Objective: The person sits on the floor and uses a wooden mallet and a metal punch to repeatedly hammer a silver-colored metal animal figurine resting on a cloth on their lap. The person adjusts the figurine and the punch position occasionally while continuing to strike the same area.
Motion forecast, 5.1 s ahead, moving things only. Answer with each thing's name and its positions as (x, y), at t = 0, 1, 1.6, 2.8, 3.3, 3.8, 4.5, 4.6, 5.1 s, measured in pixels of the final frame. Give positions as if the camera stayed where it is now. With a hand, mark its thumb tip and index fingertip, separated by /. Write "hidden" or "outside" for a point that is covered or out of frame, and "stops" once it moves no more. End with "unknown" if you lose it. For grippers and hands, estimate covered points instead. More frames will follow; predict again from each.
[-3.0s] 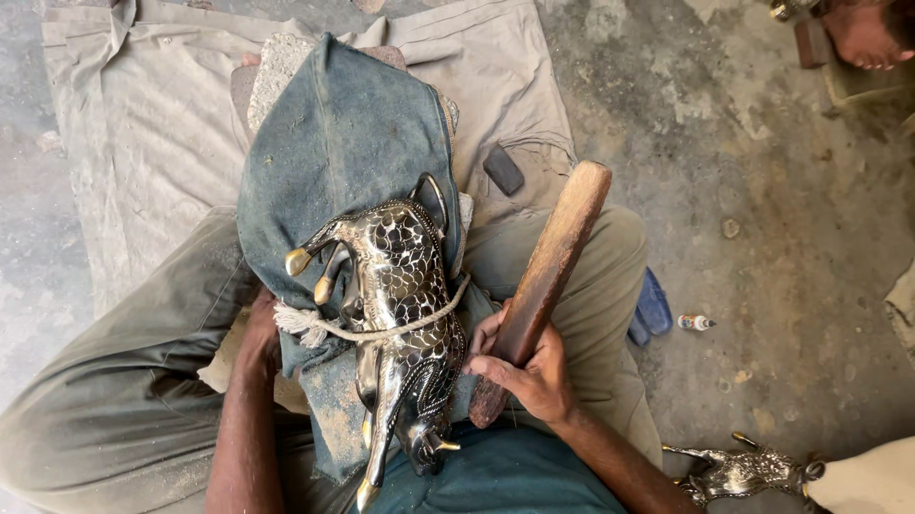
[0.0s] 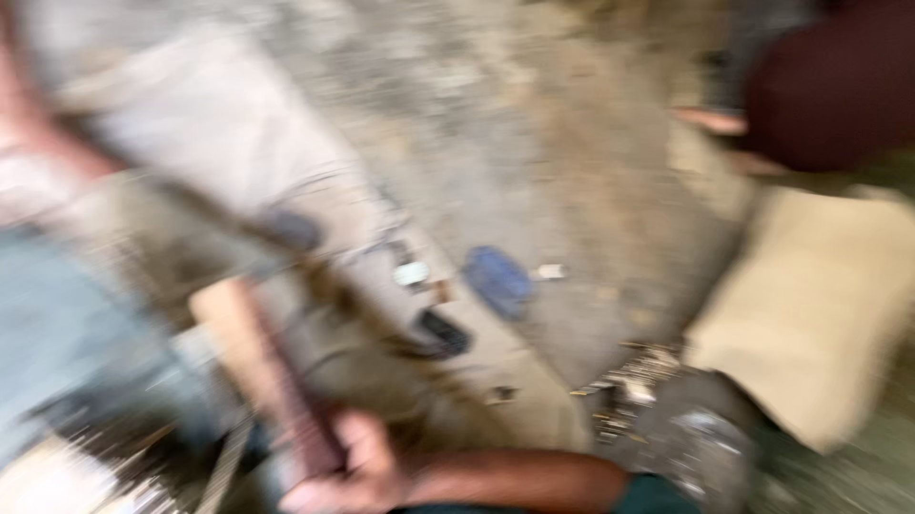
wooden mallet stick: (272, 378) (347, 380) (342, 350) (262, 247) (387, 324) (352, 183) (290, 256) (313, 189) (336, 180)
metal punch: hidden outside (32, 421) (52, 395) (15, 461) (54, 450) (66, 453) (63, 453) (67, 447)
silver animal figurine: (100, 471) (100, 471) outside outside outside outside outside outside outside
right hand: (293, 491)/(273, 437) (338, 460)/(319, 414) (334, 446)/(314, 387) (352, 256)/(314, 229) (312, 470)/(298, 421) (378, 328)/(355, 284) (364, 287)/(329, 243) (345, 284)/(312, 242) (376, 287)/(343, 250)

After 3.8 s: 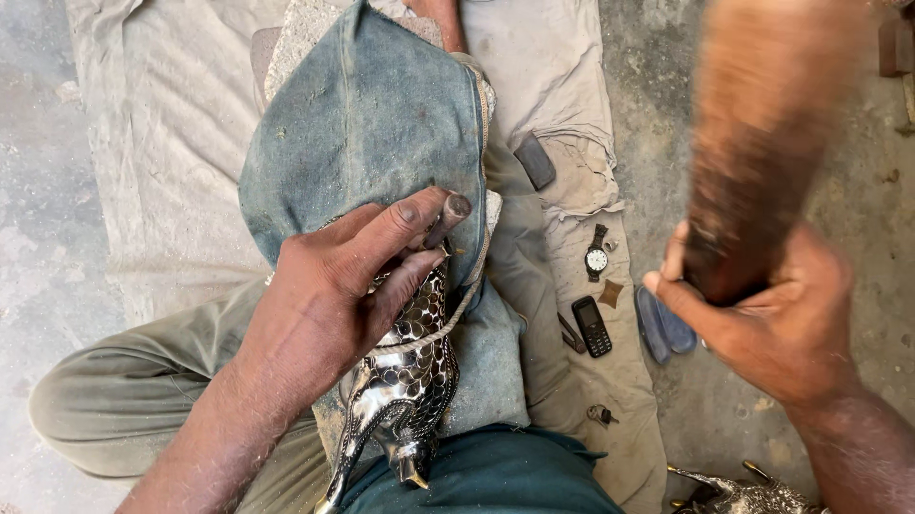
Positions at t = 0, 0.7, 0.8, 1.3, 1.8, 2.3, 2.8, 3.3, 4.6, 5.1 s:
wooden mallet stick: (758, 150) (652, 183) (757, 136) (760, 140) (815, 191) (679, 150) (633, 198) (598, 238) (608, 251) (776, 166)
metal punch: (445, 221) (438, 228) (440, 227) (445, 225) (445, 229) (441, 234) (441, 236) (442, 253) (441, 256) (449, 255)
silver animal figurine: (409, 357) (403, 351) (401, 355) (402, 357) (399, 360) (405, 358) (403, 363) (396, 367) (384, 366) (383, 363)
left hand: (435, 268)/(438, 203) (436, 274)/(435, 209) (436, 273)/(436, 208) (436, 272)/(441, 204) (436, 270)/(442, 205) (436, 277)/(439, 218) (435, 276)/(438, 212) (435, 282)/(443, 230) (427, 282)/(449, 232) (427, 283)/(454, 234)
right hand: (659, 289)/(677, 239) (700, 246)/(706, 191) (700, 234)/(702, 181) (701, 253)/(706, 205) (698, 250)/(719, 202) (689, 251)/(694, 196) (701, 259)/(707, 213) (691, 254)/(692, 204) (693, 266)/(698, 215) (677, 263)/(690, 208)

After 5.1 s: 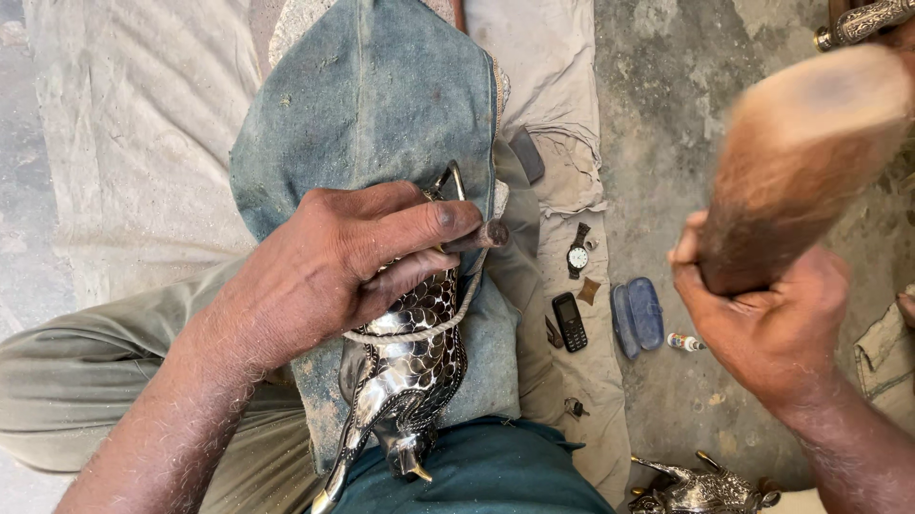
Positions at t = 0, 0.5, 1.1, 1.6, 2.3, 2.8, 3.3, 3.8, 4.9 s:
wooden mallet stick: (793, 171) (632, 235) (808, 190) (694, 219) (639, 232) (620, 199) (639, 191) (737, 163) (774, 239)
metal punch: (475, 238) (479, 231) (483, 231) (479, 234) (479, 233) (457, 222) (459, 214) (457, 228) (451, 219)
silver animal figurine: (412, 347) (409, 345) (414, 344) (415, 343) (415, 344) (419, 342) (421, 338) (423, 339) (428, 339)
left hand: (449, 266)/(482, 217) (454, 266)/(485, 211) (457, 267)/(489, 216) (452, 267)/(482, 215) (451, 266)/(483, 212) (454, 263)/(475, 219) (448, 259)/(458, 191) (443, 270)/(456, 211) (439, 265)/(446, 201)
right hand: (687, 260)/(706, 207) (701, 257)/(711, 221) (693, 258)/(699, 234) (705, 265)/(714, 232) (685, 263)/(687, 228) (669, 247)/(668, 213) (660, 258)/(679, 217) (683, 247)/(698, 193) (671, 252)/(688, 224)

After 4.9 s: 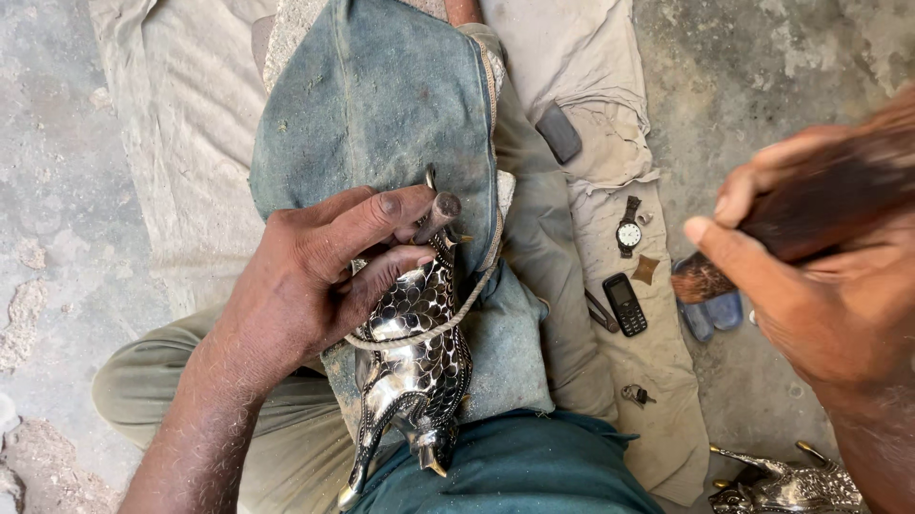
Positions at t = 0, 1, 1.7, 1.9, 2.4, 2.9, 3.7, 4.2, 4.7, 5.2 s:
wooden mallet stick: (822, 200) (542, 268) (553, 266) (555, 269) (740, 134) (493, 197) (626, 169) (811, 178) (795, 209) (797, 234)
metal punch: (432, 220) (456, 476) (364, 372) (349, 272) (382, 241) (372, 237) (356, 230) (477, 203) (468, 223) (496, 234)
silver animal figurine: (415, 343) (451, 307) (451, 307) (451, 307) (451, 307) (451, 307) (451, 307) (460, 315) (461, 330) (468, 329)
left hand: (425, 267)/(425, 202) (471, 458)/(467, 440) (448, 361)/(425, 343) (395, 298)/(374, 276) (423, 257)/(398, 240) (414, 259)/(390, 238) (385, 250)/(363, 227) (470, 250)/(480, 186) (466, 264)/(469, 207) (476, 267)/(499, 209)
right hand: (694, 226)/(709, 193) (526, 301)/(530, 277) (530, 306)/(537, 281) (538, 311)/(541, 281) (663, 251)/(681, 155) (717, 201)/(676, 84) (623, 254)/(633, 188) (681, 290)/(701, 265) (694, 279)/(722, 230) (654, 343)/(673, 282)

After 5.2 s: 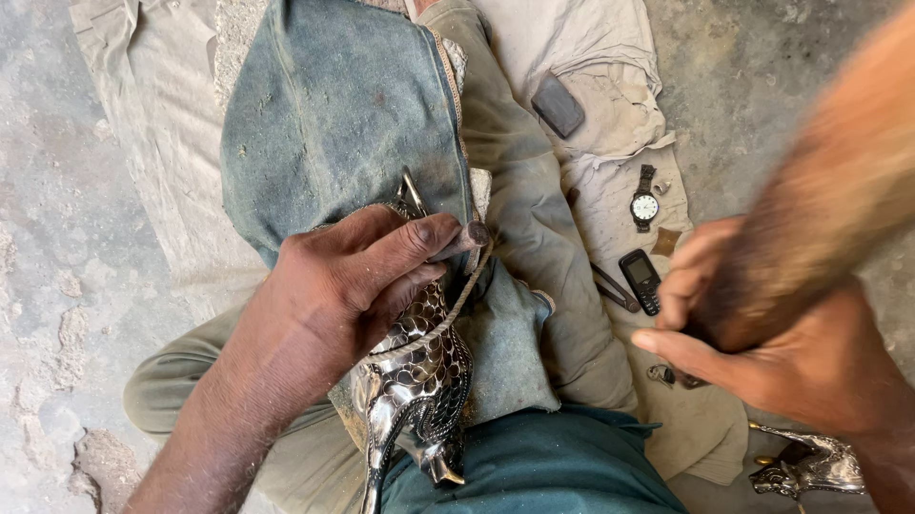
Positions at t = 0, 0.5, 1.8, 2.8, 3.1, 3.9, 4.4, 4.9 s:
wooden mallet stick: (815, 207) (640, 232) (717, 206) (644, 197) (766, 175) (800, 152) (676, 196) (790, 148)
metal punch: (460, 241) (456, 234) (460, 245) (457, 237) (449, 229) (455, 235) (457, 243) (432, 238)
left hand: (442, 278)/(460, 213) (442, 279)/(458, 214) (433, 284)/(461, 222) (432, 284)/(449, 225) (436, 277)/(449, 214) (439, 279)/(451, 224) (435, 282)/(451, 232) (439, 275)/(436, 221)
right hand: (654, 339)/(673, 270) (649, 324)/(677, 273) (657, 305)/(683, 274) (650, 301)/(674, 245) (671, 274)/(700, 220) (677, 258)/(691, 217) (680, 270)/(704, 215) (677, 259)/(701, 227)

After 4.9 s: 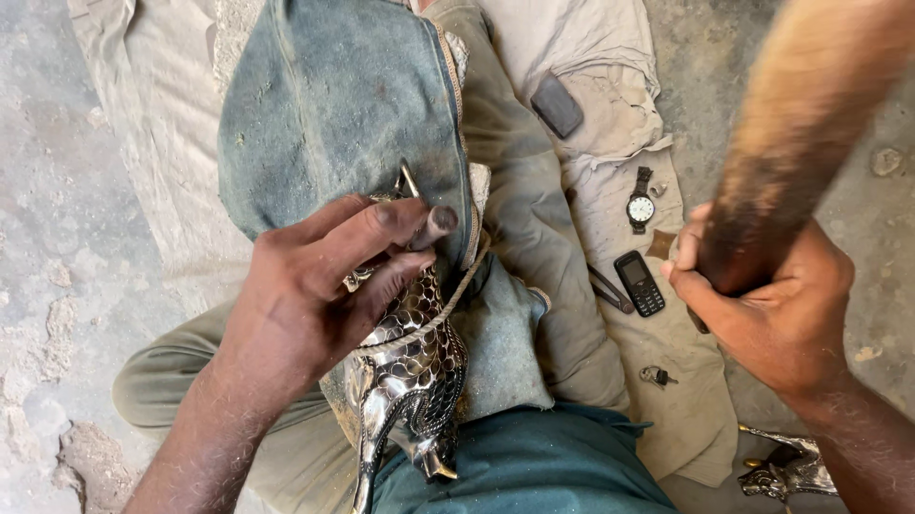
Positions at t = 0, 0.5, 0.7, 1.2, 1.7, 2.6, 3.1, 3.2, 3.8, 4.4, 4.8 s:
wooden mallet stick: (786, 150) (632, 200) (622, 217) (629, 189) (683, 150) (610, 176) (764, 285) (749, 298) (728, 247) (567, 115) (755, 176)
metal punch: (430, 230) (452, 219) (455, 232) (461, 218) (416, 211) (448, 222) (106, 321) (185, 350) (354, 243) (381, 228) (458, 230)
left hand: (436, 268)/(434, 213) (437, 268)/(448, 208) (441, 272)/(451, 210) (440, 261)/(456, 207) (423, 260)/(410, 206) (425, 268)/(433, 215) (151, 319)/(120, 315) (203, 349)/(179, 346) (384, 272)/(359, 253) (404, 259)/(378, 237) (451, 270)/(459, 211)
right hand: (673, 258)/(698, 227) (689, 261)/(701, 201) (690, 259)/(700, 200) (679, 258)/(683, 202) (682, 248)/(697, 205) (682, 235)/(681, 173) (537, 324)/(581, 290) (522, 321)/(565, 296) (525, 334)/(547, 303) (716, 232)/(730, 181) (626, 291)/(651, 221)

